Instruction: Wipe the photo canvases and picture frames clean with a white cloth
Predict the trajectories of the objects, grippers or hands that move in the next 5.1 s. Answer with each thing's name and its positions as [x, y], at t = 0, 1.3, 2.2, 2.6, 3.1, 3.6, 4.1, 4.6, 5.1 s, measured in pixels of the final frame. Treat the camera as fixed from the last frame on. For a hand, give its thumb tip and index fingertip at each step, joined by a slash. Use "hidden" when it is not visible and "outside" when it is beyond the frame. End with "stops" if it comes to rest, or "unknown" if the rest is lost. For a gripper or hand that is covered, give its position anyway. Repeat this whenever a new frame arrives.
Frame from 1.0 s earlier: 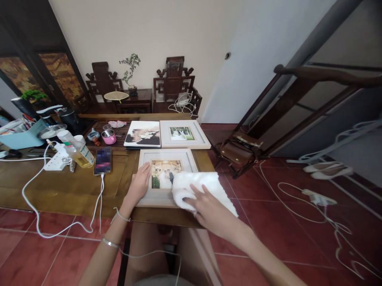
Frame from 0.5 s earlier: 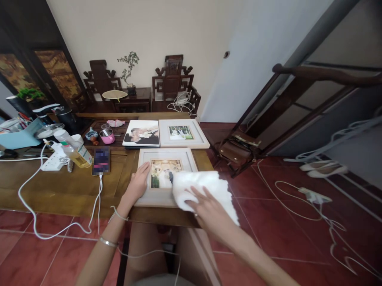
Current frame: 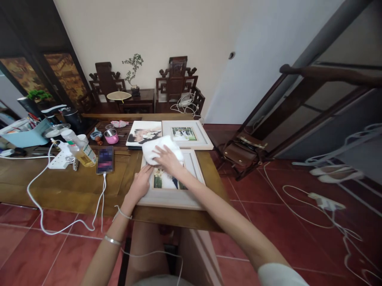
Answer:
white cloth: [161, 152] [198, 154] [194, 153] [202, 198] [191, 151] [194, 199] [185, 155] [191, 194] [209, 193]
right hand: [160, 163]/[154, 161] [194, 164]/[185, 158] [188, 162]/[182, 154] [202, 222]/[183, 211] [185, 160]/[178, 152] [199, 223]/[178, 216] [187, 167]/[174, 164] [188, 217]/[171, 209] [215, 217]/[194, 211]

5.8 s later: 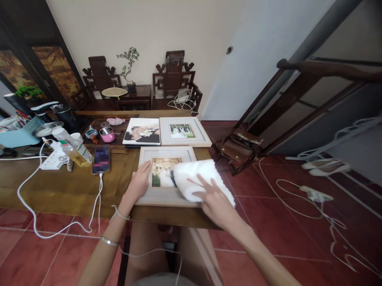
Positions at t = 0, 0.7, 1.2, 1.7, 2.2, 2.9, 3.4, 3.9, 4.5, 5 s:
white cloth: [201, 181] [202, 171] [196, 155] [168, 151] [209, 183] [201, 162] [190, 197] [199, 161] [199, 200] [184, 149]
right hand: [210, 204]/[189, 196] [206, 187]/[188, 181] [192, 165]/[183, 158] [165, 162]/[157, 159] [213, 201]/[192, 194] [201, 177]/[186, 170] [182, 217]/[168, 206] [199, 174]/[187, 166] [202, 226]/[180, 217] [178, 161]/[170, 155]

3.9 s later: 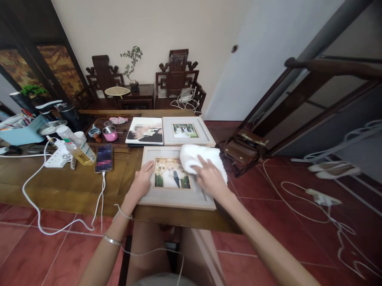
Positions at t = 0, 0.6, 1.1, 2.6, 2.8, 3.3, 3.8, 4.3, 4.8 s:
white cloth: [202, 161] [202, 200] [187, 149] [184, 190] [214, 192] [182, 161] [169, 150] [209, 171] [200, 153]
right hand: [202, 175]/[189, 167] [205, 227]/[183, 218] [180, 161]/[172, 155] [177, 211]/[165, 204] [214, 214]/[195, 205] [187, 178]/[168, 165] [167, 162]/[160, 160] [213, 185]/[196, 184] [202, 164]/[189, 159]

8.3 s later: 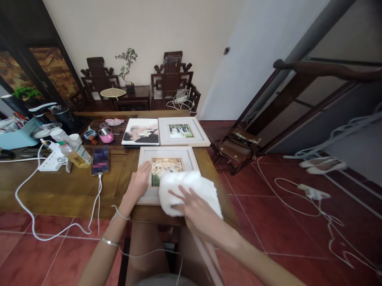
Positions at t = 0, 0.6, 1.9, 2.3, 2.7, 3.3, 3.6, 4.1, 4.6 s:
white cloth: [189, 193] [185, 171] [180, 181] [167, 178] [206, 191] [203, 192] [196, 168] [196, 158] [203, 176]
left hand: [146, 174]/[154, 164] [146, 174]/[153, 164] [148, 173]/[153, 164] [142, 168]/[143, 158] [144, 174]/[151, 163] [142, 177]/[152, 164] stops
right hand: [190, 215]/[170, 207] [182, 188]/[168, 180] [182, 200]/[162, 191] [160, 198]/[148, 193] [210, 216]/[188, 206] [211, 219]/[187, 209] [204, 185]/[185, 181] [193, 172]/[182, 167] [209, 193]/[191, 184]

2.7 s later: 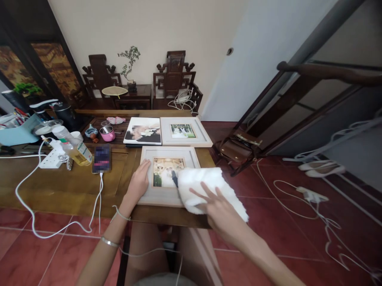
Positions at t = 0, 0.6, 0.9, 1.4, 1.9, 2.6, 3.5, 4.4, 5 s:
white cloth: [208, 191] [205, 193] [198, 168] [198, 158] [205, 176] [179, 149] [196, 155] [186, 149] [183, 175]
right hand: [212, 217]/[189, 207] [213, 220]/[188, 209] [206, 186]/[187, 181] [195, 172]/[184, 167] [210, 193]/[192, 184] [181, 161]/[171, 159] [193, 165]/[183, 159] [181, 162]/[172, 155] [181, 190]/[165, 181]

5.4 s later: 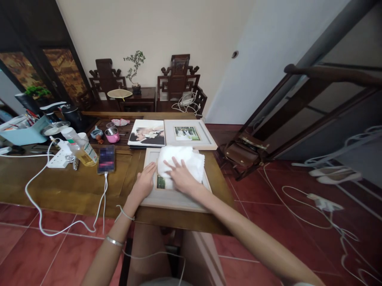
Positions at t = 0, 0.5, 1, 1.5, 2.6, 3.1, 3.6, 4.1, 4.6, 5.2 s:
white cloth: [181, 164] [183, 157] [171, 184] [218, 189] [223, 157] [206, 177] [203, 160] [207, 181] [204, 159] [202, 198]
left hand: [150, 177]/[158, 166] [155, 173]/[158, 162] [149, 169]/[150, 157] [150, 176]/[159, 166] stops
right hand: [175, 179]/[165, 173] [177, 169]/[167, 161] [163, 205]/[154, 199] [228, 212]/[204, 208] [232, 177]/[217, 170] [211, 197]/[192, 188] [207, 175]/[192, 165] [209, 200]/[191, 193] [197, 170]/[189, 160] [211, 220]/[188, 214]

